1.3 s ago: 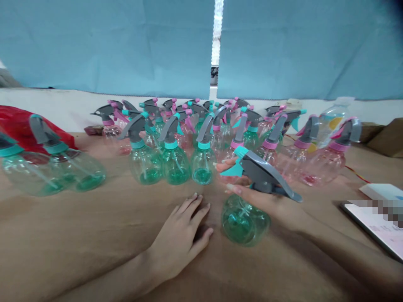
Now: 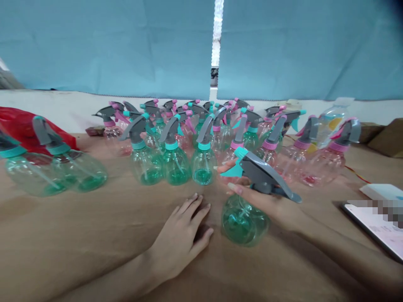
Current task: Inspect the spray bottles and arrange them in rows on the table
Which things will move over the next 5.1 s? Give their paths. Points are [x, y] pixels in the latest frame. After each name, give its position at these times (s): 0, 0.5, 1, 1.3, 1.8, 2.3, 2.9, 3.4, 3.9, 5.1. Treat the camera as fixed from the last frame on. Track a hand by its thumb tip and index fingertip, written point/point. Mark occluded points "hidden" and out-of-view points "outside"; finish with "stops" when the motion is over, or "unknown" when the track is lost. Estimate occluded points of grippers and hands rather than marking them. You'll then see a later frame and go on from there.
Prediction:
green spray bottle with grey and teal trigger: [248, 206] [251, 208] [250, 208] [249, 208] [251, 208] [250, 210] [249, 209] [252, 211] [251, 217] [248, 215]
right hand: [228, 186]/[222, 173] [230, 184]/[230, 182] [228, 189]/[221, 171] [229, 192]/[223, 168] [229, 189]/[220, 176] [230, 189]/[222, 172] [229, 186]/[219, 178] [231, 189]/[221, 176] [232, 191]/[227, 187] [227, 196]/[216, 179]

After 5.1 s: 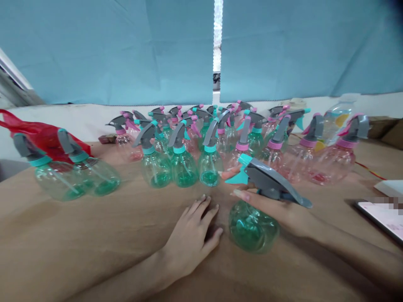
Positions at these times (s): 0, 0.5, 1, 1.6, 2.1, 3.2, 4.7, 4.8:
green spray bottle with grey and teal trigger: [257, 212] [258, 214] [257, 212] [256, 213] [256, 214] [164, 223] [127, 172] [129, 172]
left hand: [219, 231]/[218, 208] [220, 231]/[218, 208] [218, 230]/[218, 208] [218, 231]/[218, 208] [218, 231]/[219, 207] [175, 250]/[159, 204] [106, 220]/[99, 203] [106, 223]/[101, 205]
right hand: [235, 195]/[224, 179] [235, 195]/[225, 179] [236, 193]/[227, 175] [237, 193]/[226, 174] [237, 195]/[235, 188] [108, 223]/[126, 191] [111, 168]/[120, 159] [113, 167]/[121, 158]

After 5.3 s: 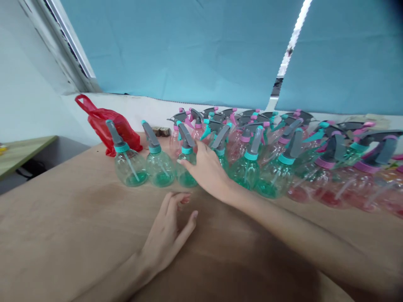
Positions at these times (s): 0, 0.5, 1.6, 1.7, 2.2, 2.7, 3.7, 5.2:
green spray bottle with grey and teal trigger: [220, 159] [220, 159] [265, 221] [286, 228] [320, 237] [330, 238] [349, 225] [348, 218]
left hand: [192, 212]/[192, 197] [193, 208]/[192, 196] [197, 194]/[190, 191] [195, 192]/[189, 189] [190, 189]/[184, 188] [195, 192]/[189, 188] [205, 199]/[202, 196] [268, 211]/[269, 206]
right hand: [182, 161]/[193, 145] [224, 170]/[230, 158] [265, 230]/[262, 203] [289, 244]/[278, 210] [332, 261]/[293, 208] [353, 258]/[304, 212] [334, 212]/[311, 183] [339, 207]/[318, 190]

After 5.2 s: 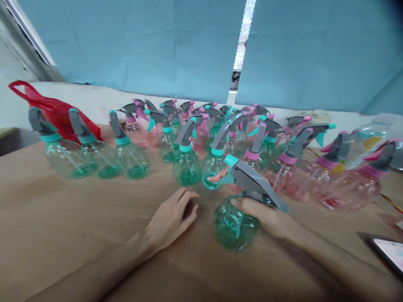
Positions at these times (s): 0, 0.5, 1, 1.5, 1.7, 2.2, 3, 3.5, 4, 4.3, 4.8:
left hand: [194, 206]/[198, 201] [195, 207]/[199, 202] [195, 207]/[200, 204] [196, 208]/[202, 205] [196, 209]/[202, 205] [197, 210]/[203, 205] [197, 209]/[205, 202] [199, 211]/[206, 206] stops
right hand: [235, 201]/[220, 186] [236, 204]/[227, 194] [233, 202]/[220, 181] [235, 201]/[221, 185] [235, 200]/[219, 186] [236, 200]/[218, 179] [237, 203]/[216, 179] [234, 200]/[219, 181] [240, 201]/[231, 195] [238, 199]/[228, 190] [238, 197]/[221, 173]

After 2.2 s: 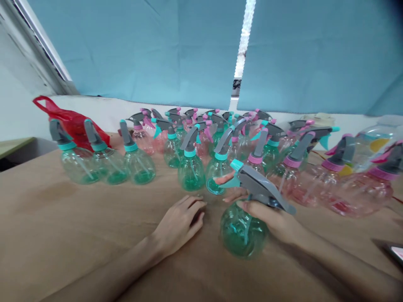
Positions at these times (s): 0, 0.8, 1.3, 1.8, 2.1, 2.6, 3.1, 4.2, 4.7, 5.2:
right hand: [240, 203]/[222, 183] [242, 206]/[220, 183] [238, 203]/[223, 184] [244, 205]/[235, 198] [243, 203]/[233, 193] [242, 200]/[225, 176] [242, 201]/[225, 178] [243, 202]/[226, 178] [242, 203]/[226, 179] [245, 207]/[236, 197]

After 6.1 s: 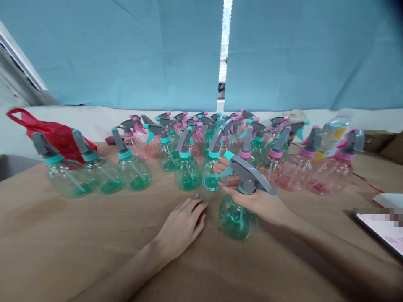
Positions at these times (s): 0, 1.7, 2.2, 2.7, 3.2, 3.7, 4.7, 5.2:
right hand: [224, 187]/[216, 170] [234, 192]/[226, 188] [243, 196]/[234, 186] [238, 191]/[224, 172] [238, 192]/[227, 178] [239, 190]/[225, 179] [237, 192]/[224, 170] [240, 193]/[233, 181]

